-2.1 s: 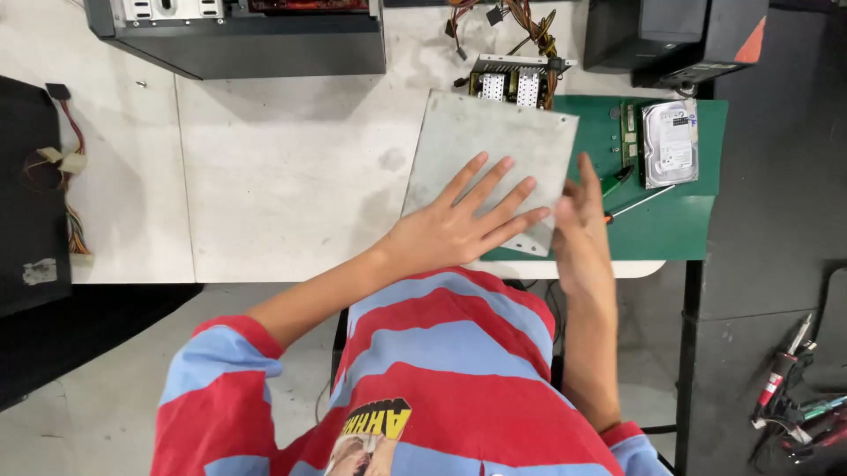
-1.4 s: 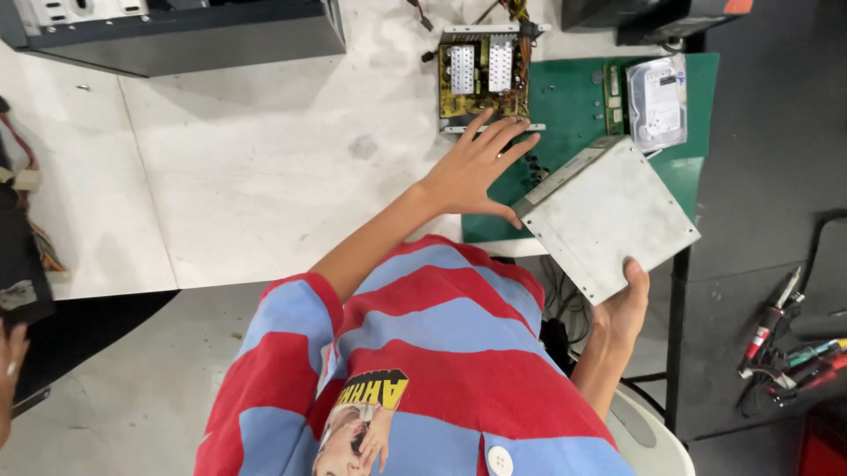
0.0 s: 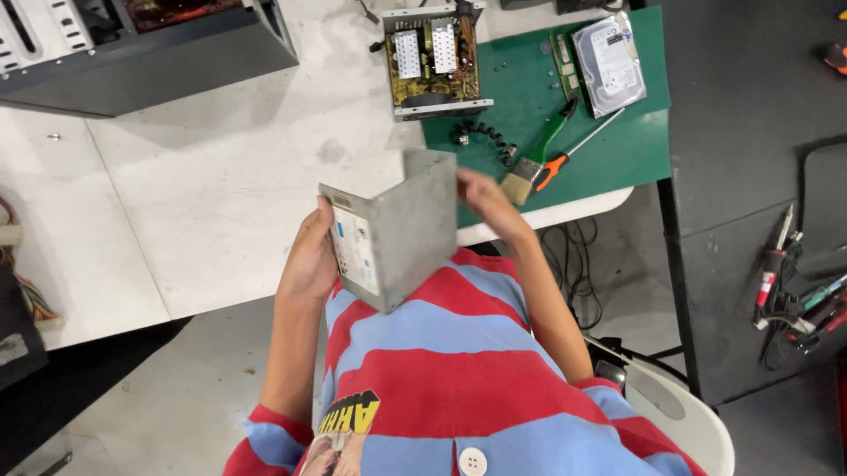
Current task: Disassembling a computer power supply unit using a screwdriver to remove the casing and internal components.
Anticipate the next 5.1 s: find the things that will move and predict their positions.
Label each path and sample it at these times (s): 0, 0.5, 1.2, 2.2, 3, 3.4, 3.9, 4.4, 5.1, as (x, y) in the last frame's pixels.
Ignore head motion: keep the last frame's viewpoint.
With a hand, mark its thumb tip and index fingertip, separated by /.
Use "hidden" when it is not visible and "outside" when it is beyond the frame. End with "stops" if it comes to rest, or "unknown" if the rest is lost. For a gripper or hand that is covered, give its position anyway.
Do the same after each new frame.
grey metal power supply cover: (397, 231) (307, 238) (303, 228) (348, 242) (503, 276) (507, 235) (485, 225) (470, 221) (455, 209)
open power supply unit with cables: (434, 62) (434, 62) (426, 68) (453, 167) (466, 163) stops
black spiral cable wrap: (492, 135) (519, 112) (526, 90) stops
left hand: (322, 195)/(361, 203) (214, 231)/(259, 224) (210, 218)/(257, 208) (254, 230)/(291, 216) (456, 238)/(465, 241) (480, 191)/(488, 181) (463, 176)/(467, 173) (470, 177)/(466, 174) (449, 213)/(463, 205)
right hand: (462, 184)/(440, 169) (526, 122)/(533, 116) (436, 141)/(427, 93) (461, 206)/(471, 176) (534, 255)/(511, 184) (532, 247)/(531, 190) (488, 237)/(502, 191) (476, 226)/(496, 203) (465, 213)/(488, 189)

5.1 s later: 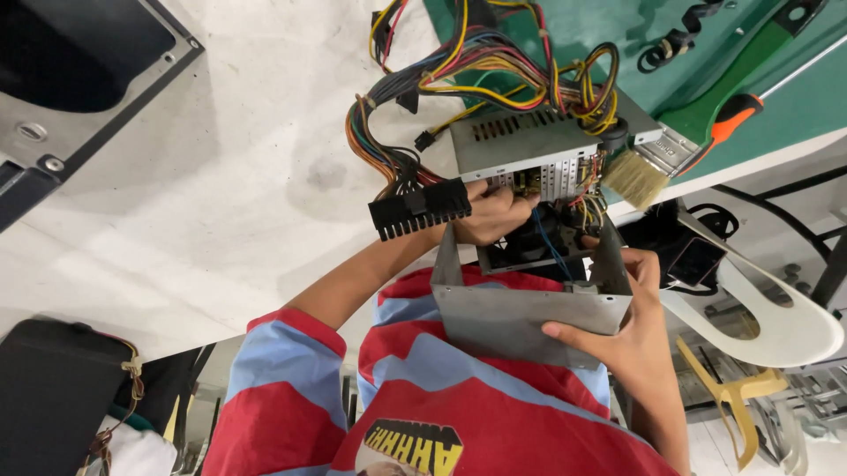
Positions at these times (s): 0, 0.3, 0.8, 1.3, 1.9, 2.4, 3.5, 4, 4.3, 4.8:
grey metal power supply cover: (527, 307) (526, 308) (525, 307) (525, 303) (524, 302) (532, 307) (525, 308) (524, 313) (520, 329) (585, 386)
left hand: (512, 221)/(532, 198) (521, 223)/(547, 206) (518, 213)/(540, 206) (518, 213)/(540, 206) (547, 205)/(558, 196) (539, 212)/(536, 204) (552, 199)/(531, 215) (515, 203)/(559, 210) (442, 227)/(463, 216) (427, 403)/(492, 297)
right hand: (545, 328)/(581, 252) (541, 328)/(577, 254) (540, 329)/(571, 269) (540, 322)/(578, 245) (538, 319)/(577, 253) (548, 320)/(587, 250) (541, 321)/(584, 247) (545, 323)/(580, 255) (544, 357)/(582, 273) (600, 417)/(638, 326)

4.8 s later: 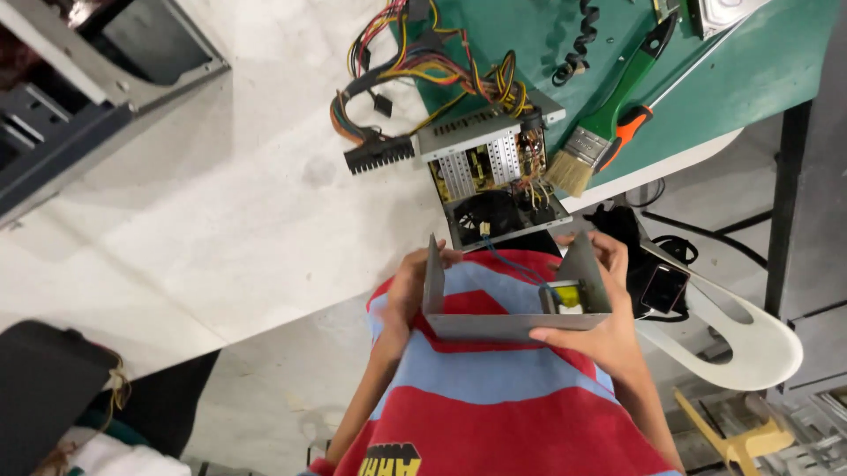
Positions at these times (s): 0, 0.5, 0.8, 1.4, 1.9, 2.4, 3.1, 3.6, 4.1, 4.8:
grey metal power supply cover: (516, 311) (522, 308) (492, 310) (497, 276) (504, 277) (496, 272) (500, 270) stops
left hand: (381, 322)/(441, 248) (488, 248)/(495, 244) (494, 208)/(488, 210) (490, 194)/(478, 195) (493, 193)/(474, 190) (491, 191)/(474, 197) (479, 199)/(489, 195) (483, 211)/(488, 198) stops
right hand: (531, 339)/(558, 263) (552, 334)/(558, 230) (514, 327)/(525, 230) (507, 294)/(542, 217) (514, 301)/(556, 212) (508, 295)/(556, 205) (506, 286)/(557, 210) (508, 285)/(559, 213) stops

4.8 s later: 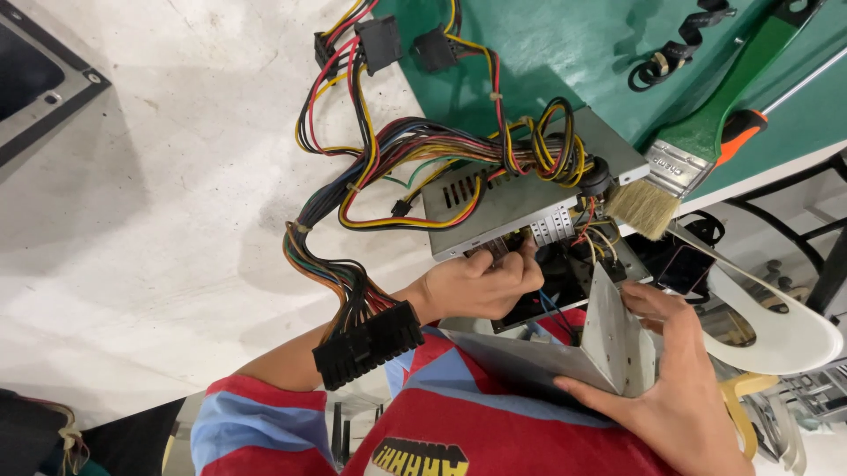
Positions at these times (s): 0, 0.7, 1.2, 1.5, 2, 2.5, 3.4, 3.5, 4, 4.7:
grey metal power supply cover: (553, 357) (552, 357) (553, 352) (547, 359) (543, 347) (563, 321) (588, 305) (596, 293) (637, 240) (632, 264)
open power supply unit with cables: (529, 231) (529, 231) (529, 231) (529, 231) (529, 231) (529, 231) (529, 231) (529, 231) (559, 154) (562, 177)
left hand: (517, 270)/(529, 245) (521, 259)/(527, 247) (510, 265)/(512, 263) (522, 255)/(521, 254) (457, 323)/(447, 290) (496, 346)/(464, 282) (507, 336)/(458, 265) (514, 333)/(465, 259) (562, 360)/(494, 264) (545, 340)/(504, 255)
right hand: (564, 386)/(636, 286) (562, 385)/(634, 290) (562, 383)/(631, 285) (562, 382)/(637, 283) (570, 407)/(647, 309) (607, 364)/(653, 245) (668, 337)/(668, 230) (682, 317)/(671, 212) (751, 191)/(739, 95) (734, 263)/(713, 164)

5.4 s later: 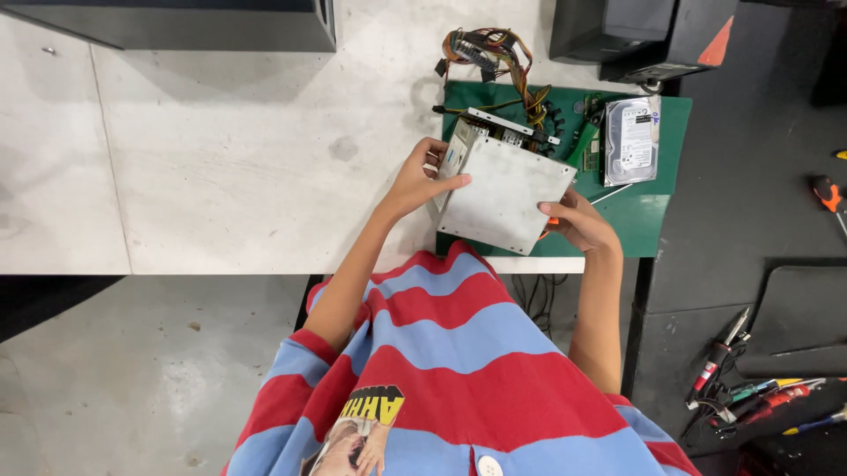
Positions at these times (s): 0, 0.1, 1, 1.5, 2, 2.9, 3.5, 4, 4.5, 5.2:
grey metal power supply cover: (503, 192) (507, 181) (507, 156) (484, 190) (482, 185) (480, 180) (479, 178) (479, 174) stops
open power supply unit with cables: (500, 132) (503, 120) (504, 146) (486, 181) (483, 181) (479, 177) (478, 175) stops
left hand: (469, 180)/(449, 149) (474, 167)/(454, 139) (476, 140)/(472, 83) (451, 179)/(447, 125) (442, 175)/(430, 141) (451, 161)/(451, 118) (451, 158)/(448, 118) (445, 148)/(450, 112) (458, 162)/(460, 104) (443, 160)/(434, 139)
right hand: (536, 208)/(538, 181) (543, 198)/(546, 174) (536, 167)/(554, 115) (514, 204)/(527, 148) (512, 191)/(530, 158) (511, 184)/(527, 147) (510, 178)/(523, 162) (527, 159)/(535, 136) (501, 195)/(544, 147) (512, 181)/(531, 167)

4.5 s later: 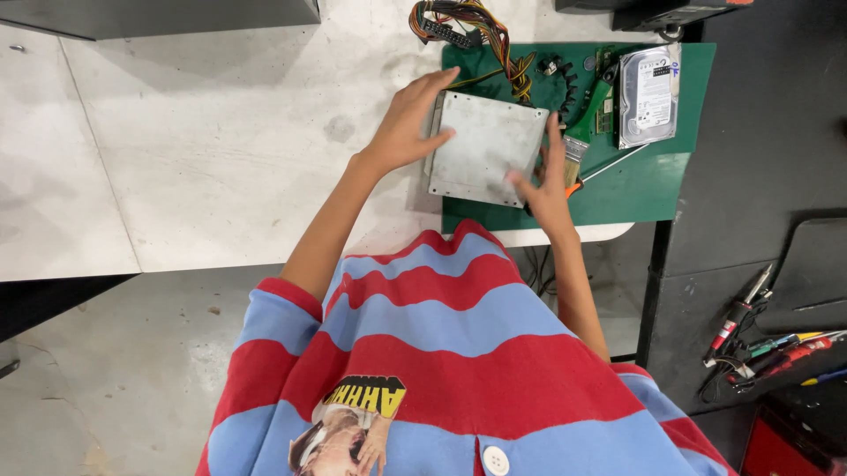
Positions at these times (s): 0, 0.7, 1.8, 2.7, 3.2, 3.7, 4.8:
left hand: (463, 138)/(461, 74) (446, 138)/(435, 113) (446, 120)/(432, 91) (441, 125)/(402, 88) (441, 117)/(413, 86) (439, 126)/(429, 105) (438, 171)/(418, 90)
right hand: (510, 173)/(555, 116) (521, 155)/(541, 138) (525, 162)/(539, 138) (520, 156)/(557, 146) (519, 150)/(553, 146) (498, 164)/(540, 148) (499, 171)/(539, 132)

